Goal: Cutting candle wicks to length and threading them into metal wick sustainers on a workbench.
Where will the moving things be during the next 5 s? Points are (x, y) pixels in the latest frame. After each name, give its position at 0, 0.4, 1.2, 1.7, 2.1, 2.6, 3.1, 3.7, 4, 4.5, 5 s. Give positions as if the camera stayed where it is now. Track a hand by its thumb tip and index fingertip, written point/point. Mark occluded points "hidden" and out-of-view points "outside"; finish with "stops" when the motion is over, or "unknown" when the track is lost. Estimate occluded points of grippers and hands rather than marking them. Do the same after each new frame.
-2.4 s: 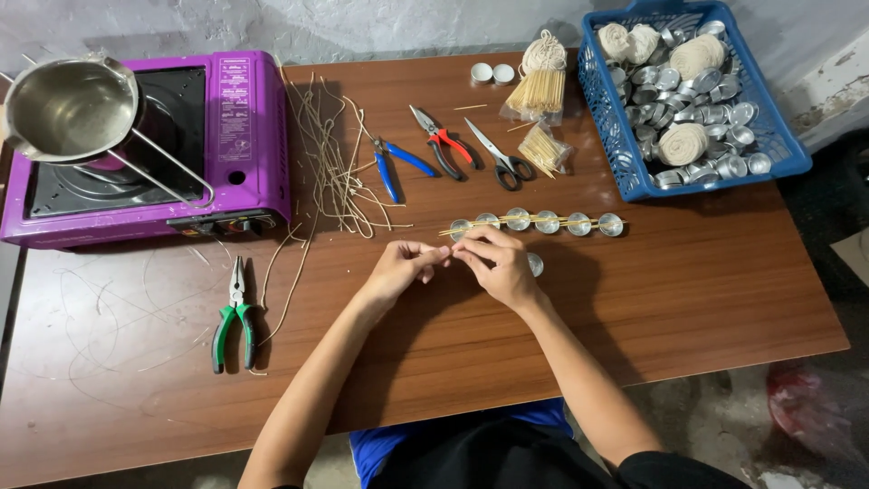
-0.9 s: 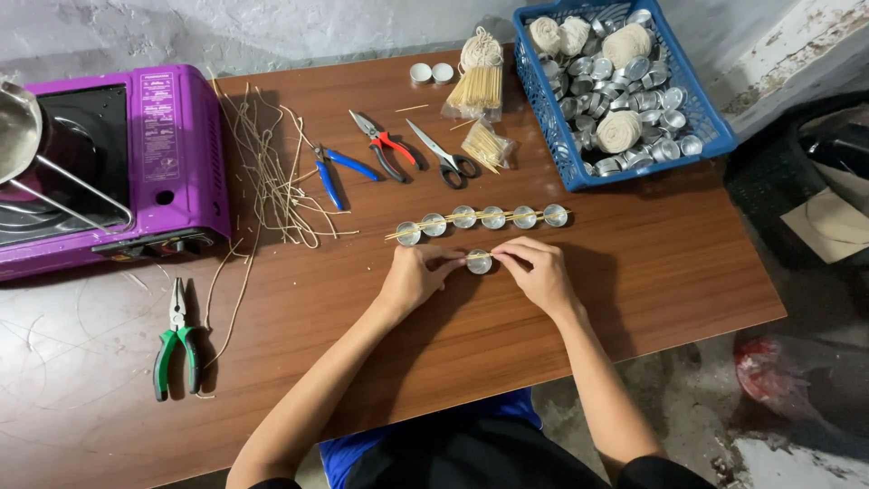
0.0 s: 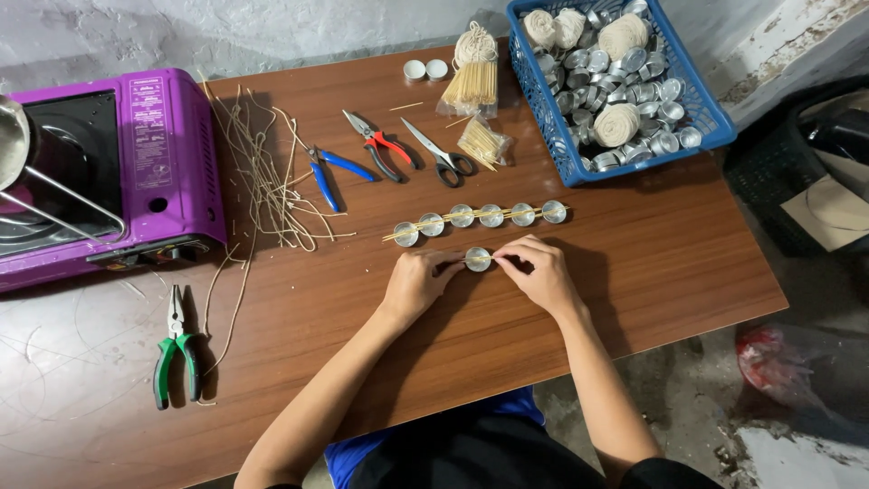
aluminium tealight cup: (478, 259) (478, 259) (477, 259) (550, 247) (563, 240) stops
toothpick pair with wick: (478, 258) (478, 258) (478, 258) (550, 248) (563, 241) stops
left hand: (461, 266)/(464, 256) (463, 268)/(461, 257) (453, 274)/(446, 261) (453, 274)/(446, 262) (454, 273)/(446, 261) (453, 273)/(445, 261) (441, 287)/(438, 278) (358, 241)/(354, 269) (360, 243)/(354, 270) (365, 246)/(359, 271) (375, 252)/(367, 271)
right hand: (497, 258)/(494, 257) (500, 258)/(496, 255) (476, 274)/(486, 250) (550, 262)/(562, 240) (564, 255)/(576, 233) (564, 257)/(578, 226) (618, 204)/(624, 188) (588, 135)/(586, 124) (588, 139)/(582, 132) (590, 143)/(571, 128) (590, 137)/(594, 118)

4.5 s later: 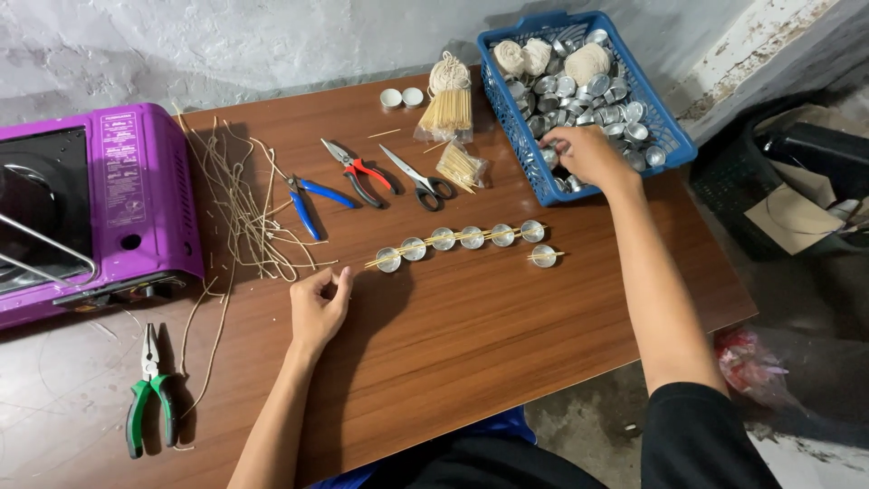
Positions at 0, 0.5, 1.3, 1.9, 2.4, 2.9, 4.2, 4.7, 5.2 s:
aluminium tealight cup: (558, 145) (567, 140) (412, 271) (387, 293) (387, 296) (369, 320) stops
left hand: (347, 271)/(342, 297) (357, 276)/(350, 296) (347, 277)/(339, 290) (375, 302)/(370, 290) (374, 304)/(371, 295) (301, 291)/(296, 283) (312, 270)/(304, 266) stops
right hand: (562, 162)/(544, 148) (562, 157)/(565, 139) (408, 289)/(401, 261) (380, 315)/(370, 281) (378, 320)/(367, 285) (369, 339)/(357, 306) (468, 197)/(476, 190) (473, 194)/(474, 191) (495, 206)/(496, 204)

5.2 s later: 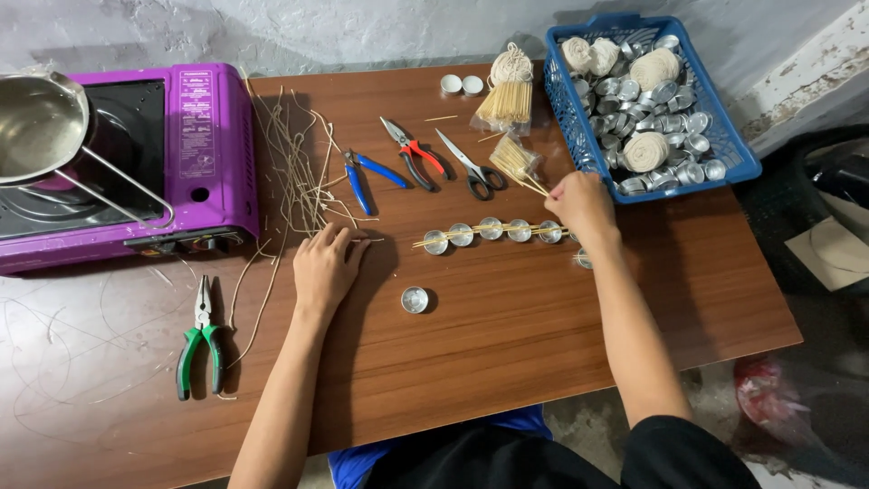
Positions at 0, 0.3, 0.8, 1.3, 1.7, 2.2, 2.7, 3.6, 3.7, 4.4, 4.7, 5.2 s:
pair of wooden toothpicks: (534, 185) (488, 210) (406, 258) (394, 257) (342, 289) (335, 278) stops
blue-handled cutters: (363, 174) (363, 174) (363, 174) (363, 174) (363, 174) (363, 174) (359, 170) (395, 165) (395, 160) (409, 130) (406, 146) (416, 175)
left hand: (366, 244)/(359, 240) (395, 249)/(393, 243) (416, 263)/(410, 260) (409, 256)/(403, 252) (349, 279)/(342, 270) (306, 231)/(278, 217) (295, 206)/(289, 200) (291, 206)/(288, 203) (291, 206)/(288, 204) (295, 205)/(295, 210) (287, 204)/(288, 210) (289, 203)/(289, 204)
right hand: (549, 203)/(550, 201) (507, 236)/(508, 225) (421, 279)/(422, 269) (405, 270)/(401, 263) (427, 262)/(423, 251) (390, 207)/(392, 183) (352, 210)/(387, 170) (389, 159)/(394, 175) (396, 144)/(388, 173) (401, 143)/(406, 121) (425, 123)/(389, 146) (429, 144)/(390, 175)

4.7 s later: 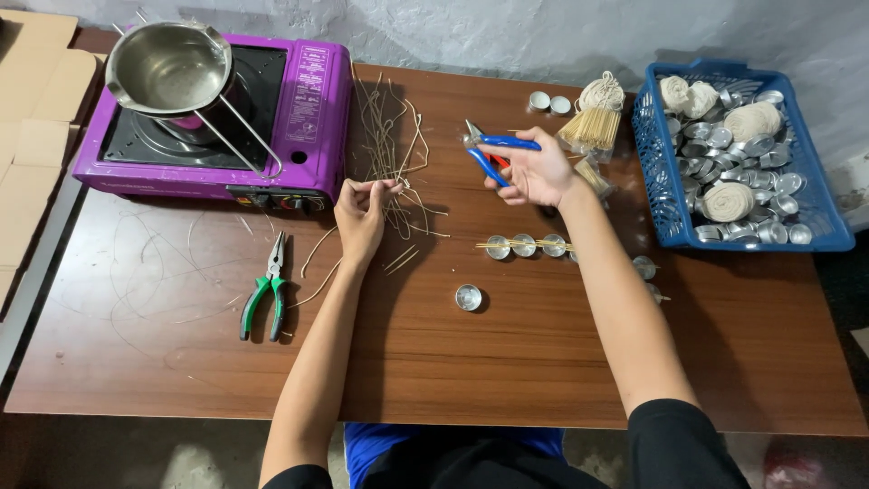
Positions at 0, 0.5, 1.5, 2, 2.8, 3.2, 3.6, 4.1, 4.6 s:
blue-handled cutters: (493, 149) (497, 178) (425, 206) (420, 202) (427, 199) (428, 197) (434, 203) (525, 149) (453, 152)
left hand: (378, 181)/(377, 187) (379, 181)/(378, 181) (391, 186)/(389, 183) (395, 185)/(396, 182) (395, 187)/(396, 180) (393, 186)/(393, 181) (391, 183)/(391, 180) stops
right hand: (522, 130)/(479, 146) (522, 150)/(475, 174) (433, 198)/(415, 211) (428, 209)/(417, 205) (429, 190)/(436, 219) (432, 187)/(432, 211) (442, 184)/(425, 208) (505, 169)/(533, 156) (442, 153)/(441, 143)

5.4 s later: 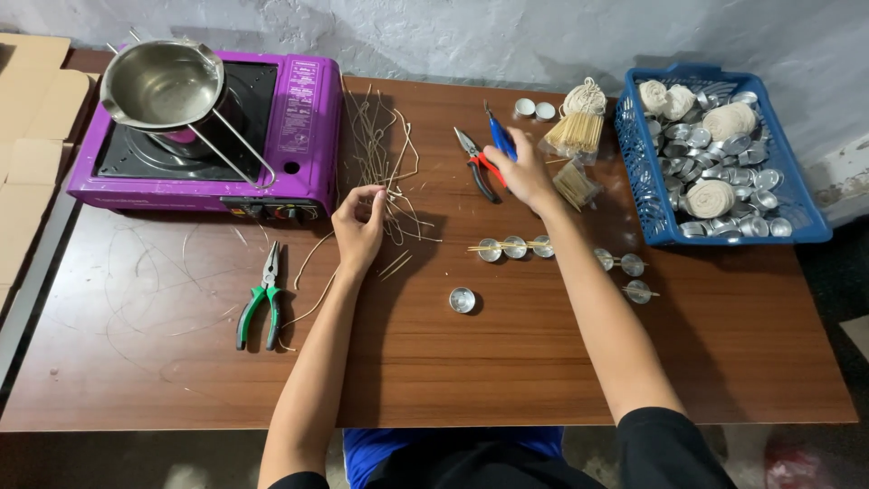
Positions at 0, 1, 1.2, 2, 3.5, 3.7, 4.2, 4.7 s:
blue-handled cutters: (500, 136) (498, 159) (511, 160) stops
left hand: (382, 193)/(382, 189) (387, 197)/(387, 194) (394, 197)/(393, 197) (394, 222)/(391, 212) (405, 196)/(428, 201) (392, 199)/(415, 186) (374, 197)/(418, 186) (401, 199)/(409, 220)
right hand: (483, 152)/(500, 134) (495, 181)/(482, 139) (483, 225)/(432, 157) (450, 175)/(446, 171) (427, 212)/(422, 211) (429, 212)/(425, 205) (431, 211)/(429, 199) (432, 220)/(429, 207)

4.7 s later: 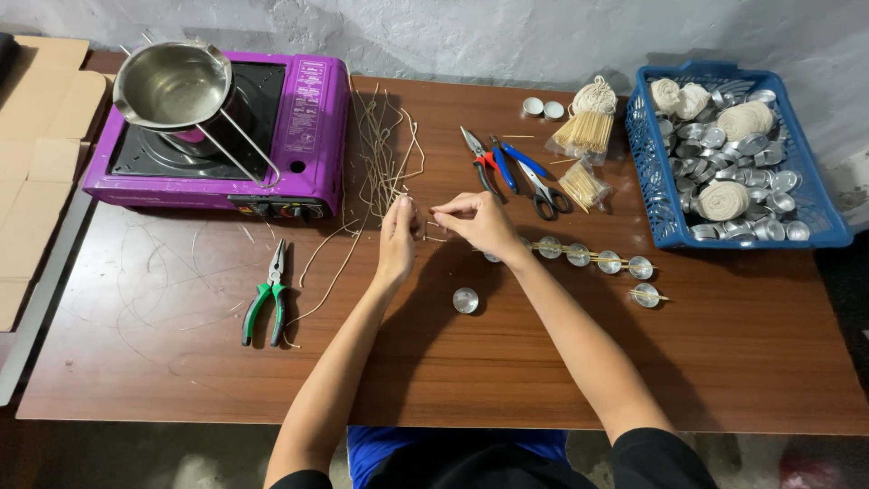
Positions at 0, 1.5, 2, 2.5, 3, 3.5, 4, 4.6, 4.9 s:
short cut wick piece: (426, 215) (427, 208) (424, 209) (445, 179) (441, 186) (439, 191) (425, 198) (434, 208) (431, 211)
left hand: (405, 199)/(413, 220) (416, 201)/(423, 207) (416, 202)/(421, 194) (436, 215)/(444, 198) (437, 218)/(441, 208) (419, 207)/(441, 212) (409, 203)/(416, 218) (426, 208)/(424, 228) (424, 207)/(418, 232)
right hand: (435, 219)/(433, 207) (439, 205)/(431, 213) (430, 210)/(423, 210) (449, 179)/(443, 172) (454, 191)/(451, 177) (454, 191)/(453, 180) (440, 206)/(435, 198) (440, 190)/(460, 222) (434, 192)/(447, 227)

